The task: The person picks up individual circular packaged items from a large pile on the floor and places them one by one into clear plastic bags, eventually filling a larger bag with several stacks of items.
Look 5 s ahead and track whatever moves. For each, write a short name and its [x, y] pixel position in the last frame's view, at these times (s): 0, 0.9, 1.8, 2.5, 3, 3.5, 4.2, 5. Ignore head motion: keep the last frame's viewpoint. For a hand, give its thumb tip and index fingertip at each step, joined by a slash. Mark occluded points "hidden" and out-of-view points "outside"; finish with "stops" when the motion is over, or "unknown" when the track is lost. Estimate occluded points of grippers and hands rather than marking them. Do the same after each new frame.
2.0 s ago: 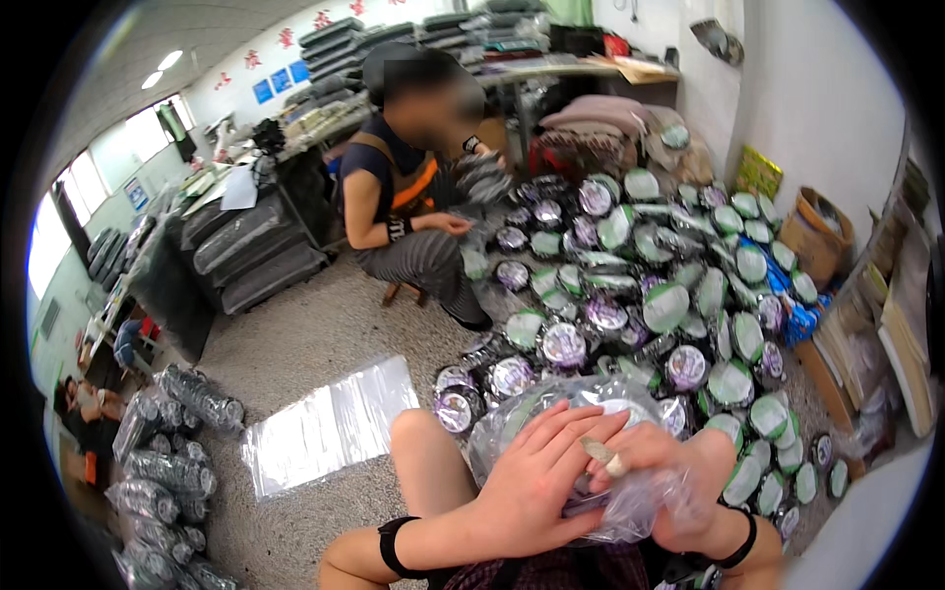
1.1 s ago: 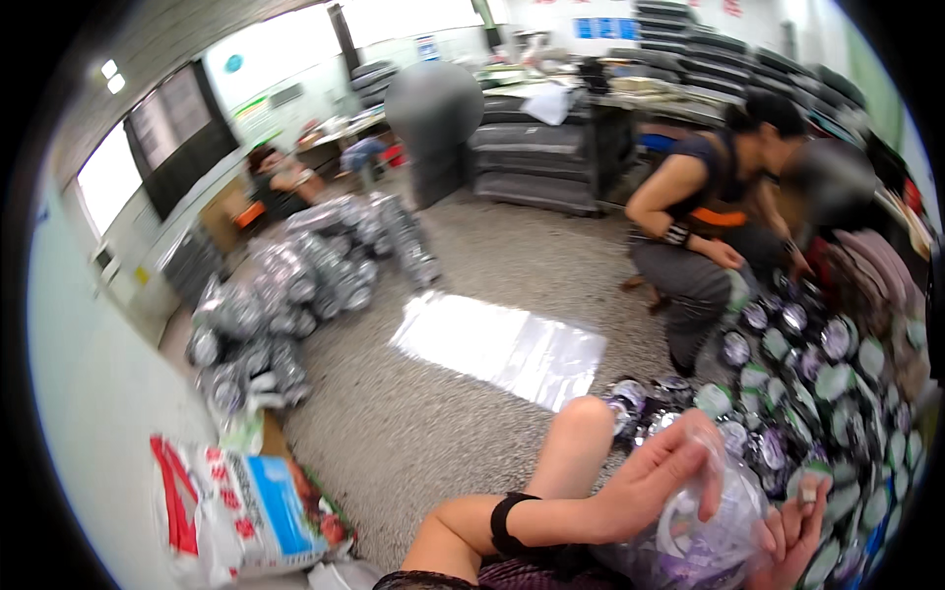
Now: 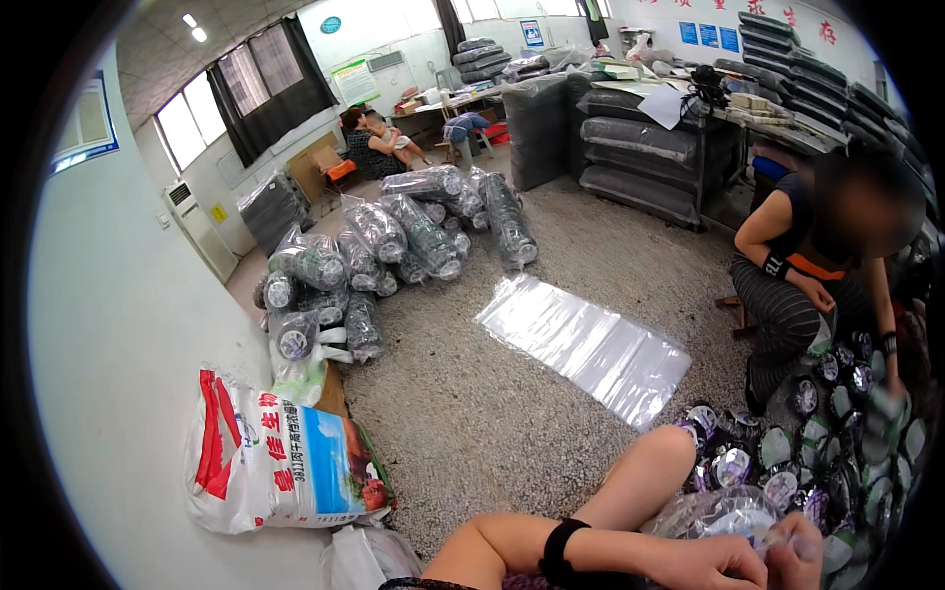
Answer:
clear bag full of round packs: [716, 528] [732, 499] [766, 502] [738, 514] [740, 516] [720, 537] [787, 568] [801, 478]
left hand: [765, 581]/[792, 564] [756, 529]/[763, 518] [765, 531]/[761, 515] [764, 542]/[776, 518] [762, 500]/[757, 501] [750, 487]/[738, 482] [692, 454]/[679, 433] [736, 352]/[727, 348]
right hand: [782, 542]/[776, 530] [771, 518]/[799, 465] [788, 529]/[799, 517] [762, 521]/[769, 508] [743, 531]/[762, 530] [769, 488]/[768, 495] unknown

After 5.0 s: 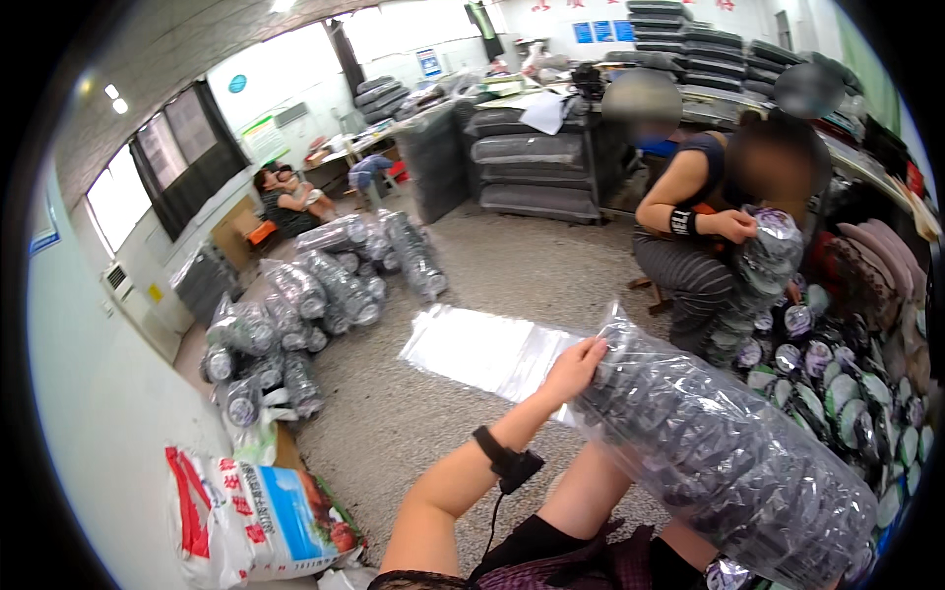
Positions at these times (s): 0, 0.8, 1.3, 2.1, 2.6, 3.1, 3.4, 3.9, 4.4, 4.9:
clear bag full of round packs: [716, 450] [545, 483] [627, 501] [552, 457] [570, 438] [520, 457] [515, 479] [528, 476] [534, 488] [244, 326]
left hand: [604, 349]/[600, 346] [401, 396]/[415, 391] [457, 334]/[464, 330] [479, 380]/[509, 368] [470, 371]/[511, 376] [447, 389]/[484, 387] [439, 445]/[417, 420] [542, 566]/[558, 529] [481, 450]/[504, 446] [350, 457]/[356, 458]

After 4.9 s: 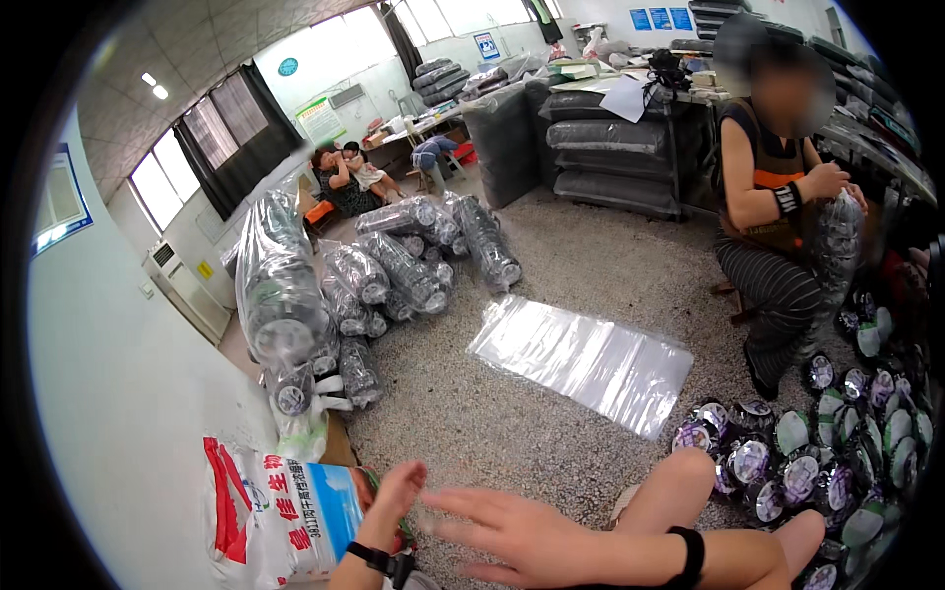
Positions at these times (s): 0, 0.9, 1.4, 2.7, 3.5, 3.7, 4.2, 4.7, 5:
clear plastic bag: [583, 361] [662, 334] [663, 322] hidden hidden outside outside outside outside
left hand: [422, 463]/[429, 464] [668, 417]/[662, 416] [650, 362]/[652, 364] [837, 549]/[844, 535] unknown
right hand: [495, 569]/[465, 529] [755, 466]/[758, 447] [776, 460]/[780, 441] outside unknown

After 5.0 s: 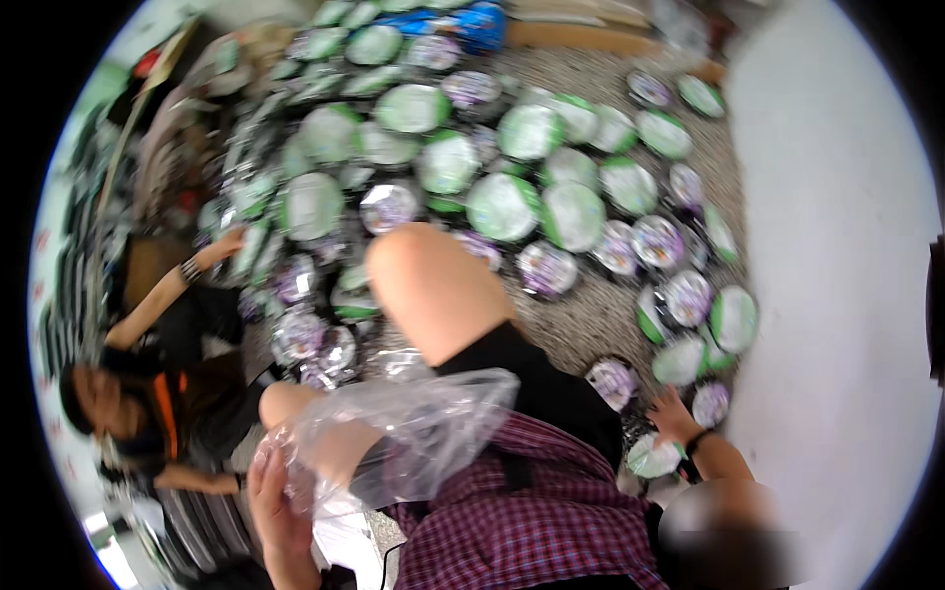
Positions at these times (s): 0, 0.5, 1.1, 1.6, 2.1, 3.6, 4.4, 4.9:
clear plastic bag: [399, 435] [295, 382] [343, 447] [360, 453] [405, 464] [295, 397] [323, 394] [321, 462]
round green and purple packs: [650, 420] [347, 486] [352, 443] [350, 413] hidden hidden hidden hidden
round green and purple packs: hidden hidden hidden hidden hidden [243, 395] [330, 395] hidden
round green and purple packs: [447, 162] [447, 162] [447, 162] [447, 162] [447, 162] [447, 162] [432, 113] [411, 451]
left hand: [277, 455]/[274, 432] [220, 443]/[235, 410] [338, 472]/[331, 449] [495, 576]/[502, 530] [417, 488]/[414, 485] [286, 427]/[294, 411] [279, 437]/[295, 426] [307, 500]/[306, 481]
right hand: [658, 447]/[650, 414] [357, 374]/[324, 292] [390, 418]/[365, 377] [349, 374]/[306, 359] [469, 430]/[457, 428] [267, 374]/[223, 333] [408, 111]/[418, 113] [361, 444]/[339, 432]

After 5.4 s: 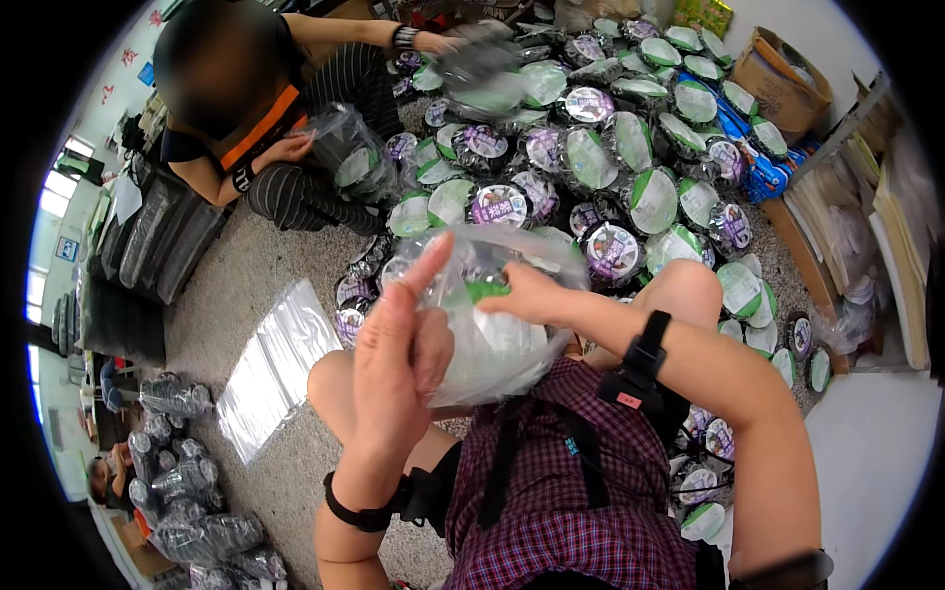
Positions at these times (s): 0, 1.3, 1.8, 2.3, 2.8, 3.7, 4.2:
clear plastic bag: [487, 317] [501, 391] [476, 343] [471, 339] [451, 371] [578, 340] [521, 359]
round green and purple packs: [653, 201] [465, 366] [440, 169] [451, 172] hidden hidden hidden
round green and purple packs: [589, 158] [589, 158] [604, 158] [544, 238] [528, 230] [508, 356] [516, 354]
round green and purple packs: hidden hidden hidden hidden hidden [708, 149] [675, 146]
left hand: [387, 280]/[446, 250] [526, 389]/[604, 395] [407, 361]/[409, 355] [404, 360]/[405, 359] [389, 362]/[388, 362] [568, 481]/[604, 478] [494, 357]/[507, 339]
right hand: [489, 308]/[501, 277] [539, 396]/[519, 363] [611, 162]/[594, 179] [558, 240]/[550, 252] [558, 224]/[548, 229] [536, 354]/[545, 343] [660, 171]/[660, 147]

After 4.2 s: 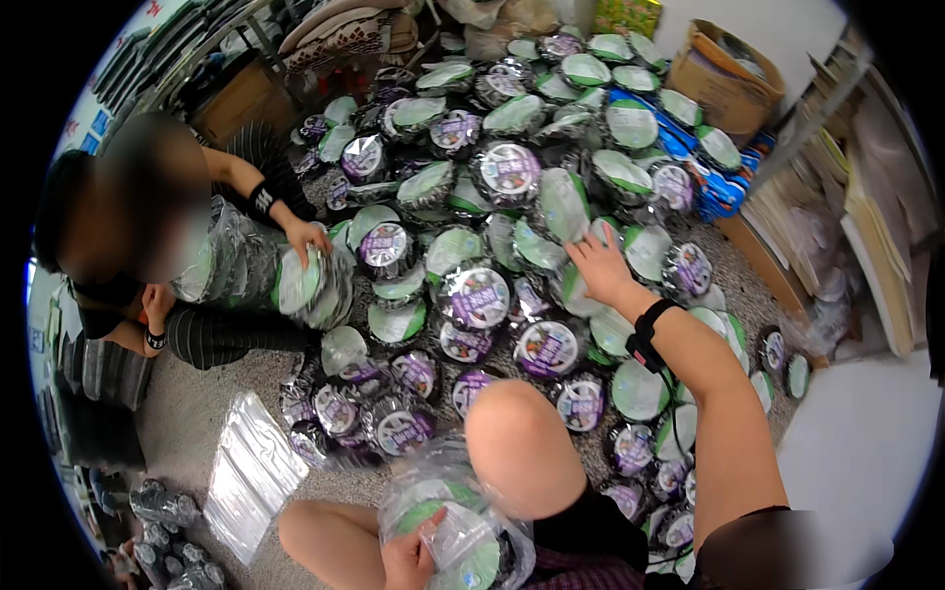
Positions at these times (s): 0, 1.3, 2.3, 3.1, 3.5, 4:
clear plastic bag: [450, 531] [447, 566] outside [383, 572] [368, 515] [388, 520]
round green and purple packs: [443, 531] [428, 584] hidden hidden hidden hidden
round green and purple packs: [591, 258] [509, 255] hidden [342, 572] hidden hidden
round green and purple packs: [477, 392] [477, 392] [477, 392] [477, 392] [503, 373] [621, 321]
left hand: [423, 533]/[431, 516] [364, 569]/[384, 555] outside outside [372, 578]/[373, 567] [392, 565]/[394, 553]
right hand: [576, 263]/[572, 235] [556, 260]/[556, 254] outside [481, 400]/[516, 387] [517, 400]/[520, 354] [631, 332]/[653, 325]

